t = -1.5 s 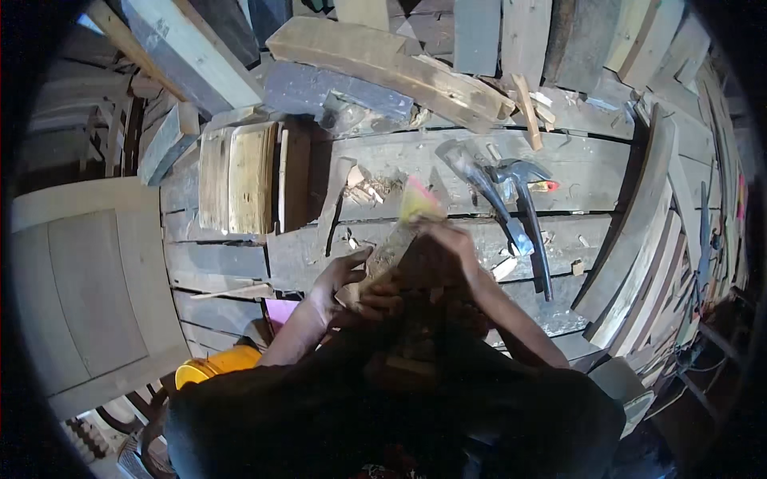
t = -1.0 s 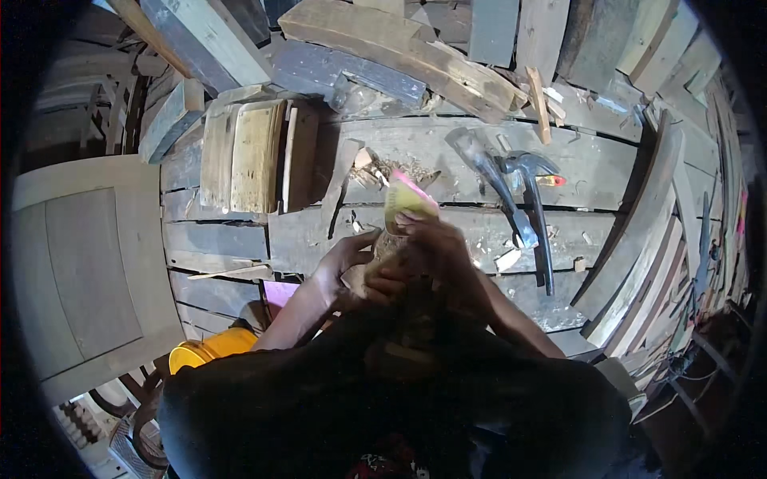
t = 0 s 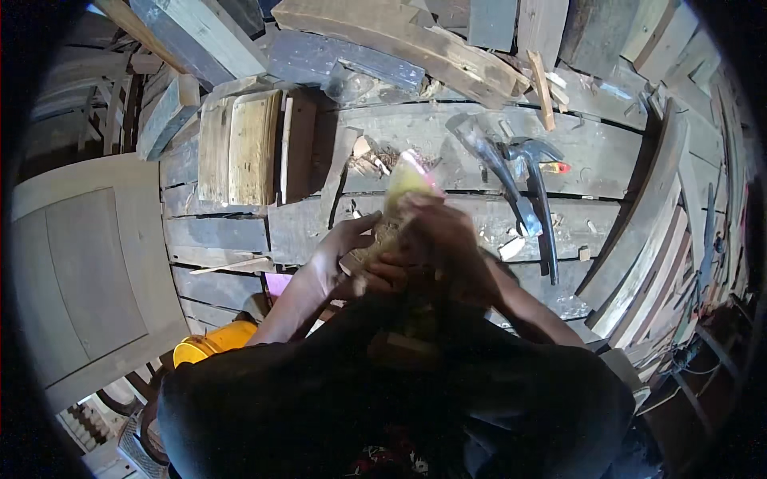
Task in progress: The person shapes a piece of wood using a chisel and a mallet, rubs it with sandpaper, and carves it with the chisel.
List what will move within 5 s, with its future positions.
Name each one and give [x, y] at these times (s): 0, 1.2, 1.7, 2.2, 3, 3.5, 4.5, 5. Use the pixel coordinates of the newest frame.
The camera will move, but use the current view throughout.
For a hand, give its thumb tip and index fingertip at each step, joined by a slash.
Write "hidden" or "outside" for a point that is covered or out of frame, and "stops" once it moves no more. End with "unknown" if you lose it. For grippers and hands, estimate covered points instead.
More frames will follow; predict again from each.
tapered piece of wood: [383, 239] [382, 244] [410, 227] [415, 172] [393, 166] [395, 192] [395, 211] [393, 212]
yellow and pink sandpaper sheet: [411, 183] [392, 207] [393, 220] [517, 158] [481, 174] [480, 175] [435, 178] [434, 179]
left hand: [380, 215]/[403, 241] [374, 269]/[368, 246] [382, 262]/[370, 244] [394, 236]/[369, 206] [376, 216]/[376, 200] [369, 221]/[381, 210] [384, 237]/[383, 206] [380, 240]/[375, 212]
right hand: [411, 223]/[404, 209] [414, 234]/[405, 225] [422, 236]/[414, 226] [557, 165]/[536, 160] [478, 196]/[494, 166] [479, 194]/[476, 177] [421, 203]/[409, 179] [437, 211]/[426, 188]

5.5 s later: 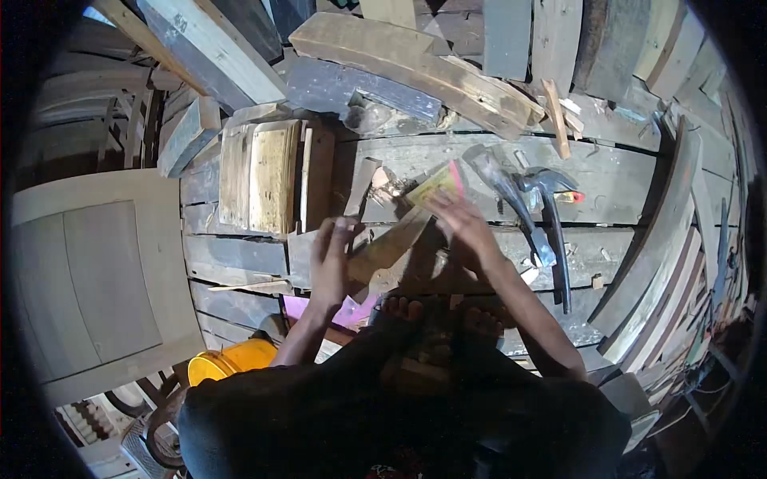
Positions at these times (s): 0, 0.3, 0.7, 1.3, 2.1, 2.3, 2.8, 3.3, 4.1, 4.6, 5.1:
tapered piece of wood: [389, 245] [384, 246] [371, 258] [364, 265] [377, 254] [378, 250] [388, 237] [402, 225] [409, 265] [407, 270] [399, 222]
yellow and pink sandpaper sheet: [439, 187] [431, 187] [402, 202] [372, 230] [399, 198] [414, 184] [505, 182] [494, 211] [437, 215] [408, 229] [464, 224]
left hand: [350, 226]/[361, 226] [300, 229]/[334, 219] [308, 225]/[339, 202] [301, 225]/[331, 199] [290, 232]/[314, 197] [288, 235]/[312, 209] [359, 272]/[359, 249] [388, 259]/[384, 260] [397, 251]/[416, 277] [396, 248]/[415, 280] [399, 252]/[417, 251]
right hand: [427, 230]/[413, 212] [415, 235]/[404, 217] [430, 229]/[422, 216] [413, 249]/[399, 236] [404, 229]/[395, 212] [427, 222]/[421, 205] [519, 182]/[514, 171] [507, 201]/[504, 195] [435, 253]/[421, 228] [435, 249]/[421, 240] [485, 218]/[490, 195]

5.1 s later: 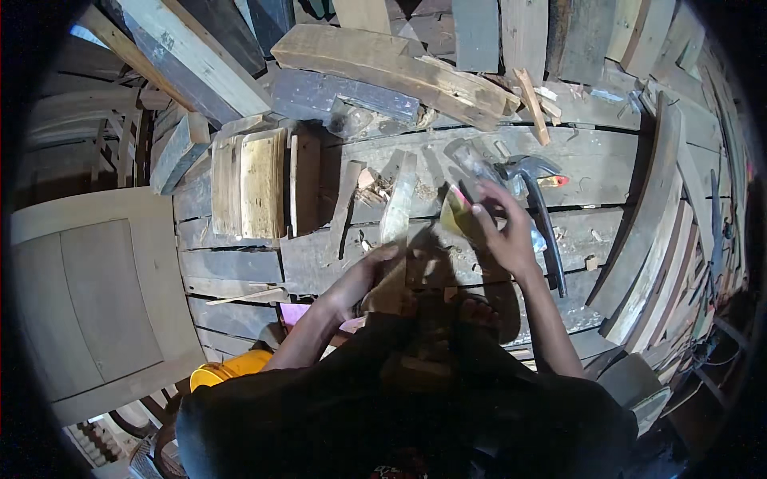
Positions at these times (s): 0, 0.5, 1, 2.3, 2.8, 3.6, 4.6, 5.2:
tapered piece of wood: [395, 216] [385, 206] [377, 195] [395, 193] [395, 186] [399, 185] stops
wooden-handled chisel: [478, 170] [478, 170] [478, 170] [487, 168] [497, 187] [490, 251] [480, 231] [423, 257]
metal claw hammer: [543, 213] [543, 213] [537, 206] [568, 195] stops
left hand: [396, 244]/[414, 244] [377, 250]/[384, 245] [394, 250]/[386, 240] [406, 243]/[409, 237] [398, 225]/[407, 223] [404, 216]/[415, 223] [410, 218]/[403, 213] [409, 226]/[397, 219]
right hand: [480, 208]/[484, 185] [506, 215]/[512, 199] [530, 216]/[545, 198] [482, 180]/[488, 148] [502, 202]/[522, 168] [494, 287]/[511, 258] [494, 260]/[498, 222] [446, 285]/[438, 245]

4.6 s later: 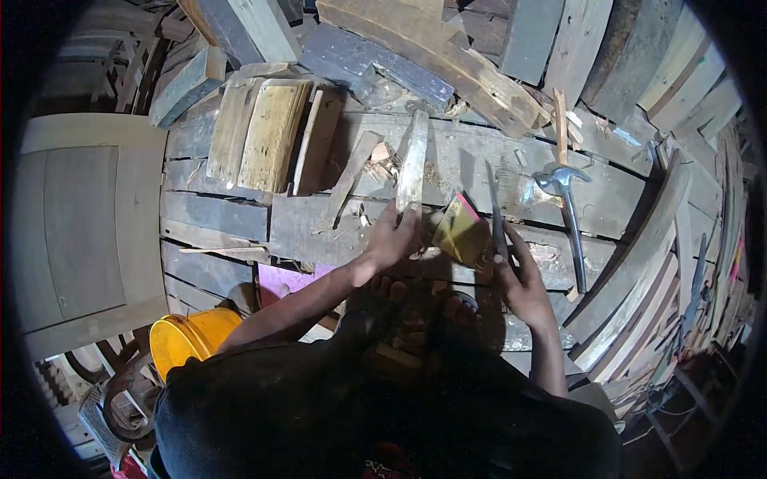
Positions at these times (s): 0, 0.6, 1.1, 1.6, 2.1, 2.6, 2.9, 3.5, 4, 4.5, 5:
wooden-handled chisel: [499, 231] [439, 246] [432, 216] [437, 228] [439, 225] [435, 228] [435, 232] [434, 242] [437, 238] [435, 233] [432, 226]
left hand: [419, 202]/[410, 196] [414, 211]/[401, 201] [419, 210]/[401, 208] [413, 212]/[398, 211] [411, 215]/[392, 216] [405, 214]/[389, 215] [401, 212]/[390, 209] [410, 210]/[394, 208] [409, 210]/[396, 214] [408, 208]/[397, 212] [408, 208]/[395, 205]
right hand: [495, 263]/[504, 227] [443, 277]/[443, 236] [431, 237]/[438, 198] [444, 255]/[448, 220] [444, 253]/[448, 208] [440, 260]/[445, 219] [440, 262]/[447, 222] [440, 274]/[444, 234] [441, 265]/[445, 224] [437, 261]/[443, 220] [438, 253]/[443, 215]

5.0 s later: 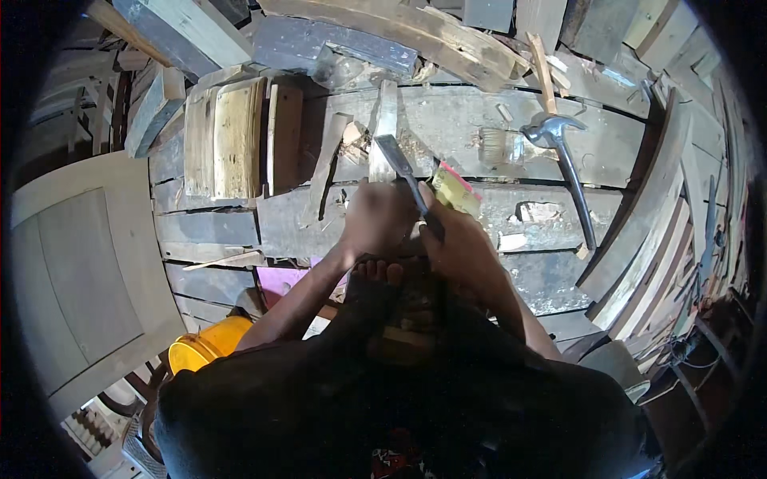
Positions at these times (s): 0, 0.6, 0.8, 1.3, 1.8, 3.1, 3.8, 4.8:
right hand: [428, 230]/[428, 188] [429, 234]/[427, 199] [431, 232]/[431, 189] [427, 231]/[423, 188] [420, 222]/[423, 182] [426, 223]/[430, 204] [423, 226]/[427, 185] [419, 239]/[420, 200]

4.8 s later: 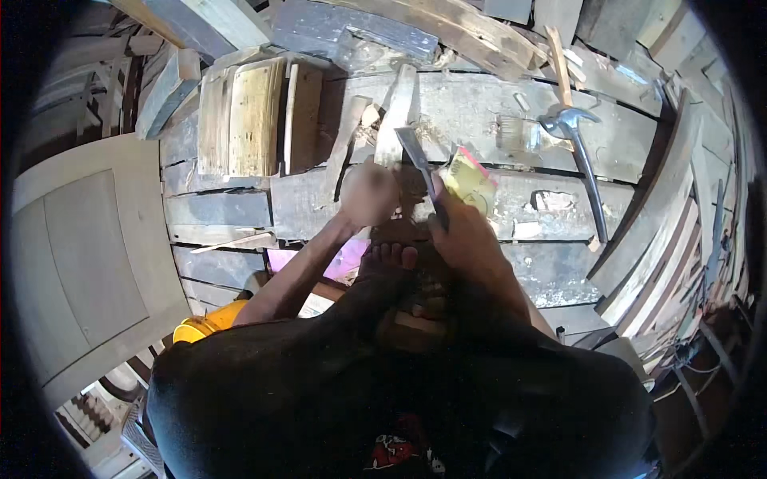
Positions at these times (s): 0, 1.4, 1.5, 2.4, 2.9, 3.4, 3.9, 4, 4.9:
tapered piece of wood: [394, 116] [391, 112] [394, 111] [387, 119] [375, 122] [294, 98] [381, 134] [393, 137] [403, 151]
wooden-handled chisel: [431, 192] [425, 182] [421, 181] [421, 187] [471, 188] [544, 173] [550, 152] [574, 154] [599, 88]
left hand: [393, 170]/[386, 169] [387, 165]/[378, 170] [392, 167]/[382, 171] [395, 170]/[395, 173] [345, 188]/[344, 162] [285, 116]/[287, 102] [342, 141]/[332, 118] [359, 139]/[347, 121] [380, 173]/[365, 160]
right hand: [433, 222]/[435, 183] [434, 206]/[437, 192] [427, 207]/[432, 183] [425, 208]/[426, 166] [492, 238]/[489, 175] [550, 191]/[564, 160] [557, 137]/[571, 128] [576, 142]/[581, 127] [687, 171]/[628, 80]

